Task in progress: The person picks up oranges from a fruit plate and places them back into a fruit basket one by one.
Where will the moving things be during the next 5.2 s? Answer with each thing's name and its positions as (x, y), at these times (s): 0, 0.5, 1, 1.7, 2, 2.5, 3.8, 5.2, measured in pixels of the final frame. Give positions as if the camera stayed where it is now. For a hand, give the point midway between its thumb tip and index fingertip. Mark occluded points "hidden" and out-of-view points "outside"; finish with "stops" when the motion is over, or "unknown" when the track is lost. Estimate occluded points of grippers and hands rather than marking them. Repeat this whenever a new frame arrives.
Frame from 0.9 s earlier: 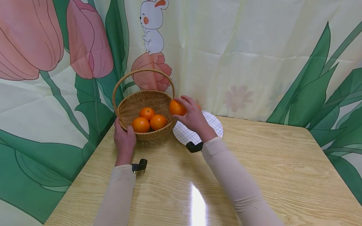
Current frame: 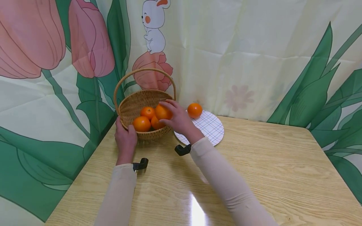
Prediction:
orange: (163, 112) (159, 118) (157, 122) (152, 127) stops
right hand: (161, 112) (156, 116) (154, 118) (160, 117) (165, 114) (172, 110) (192, 107) (193, 110)

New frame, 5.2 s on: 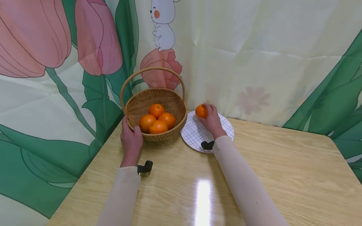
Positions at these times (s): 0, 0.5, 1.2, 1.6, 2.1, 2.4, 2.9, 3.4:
orange: (203, 112) (200, 111) (199, 109) (195, 108) (186, 109) (181, 110) (176, 113) (172, 124)
right hand: (202, 111) (201, 111) (200, 109) (195, 108) (186, 109) (181, 111) (176, 114) (178, 117)

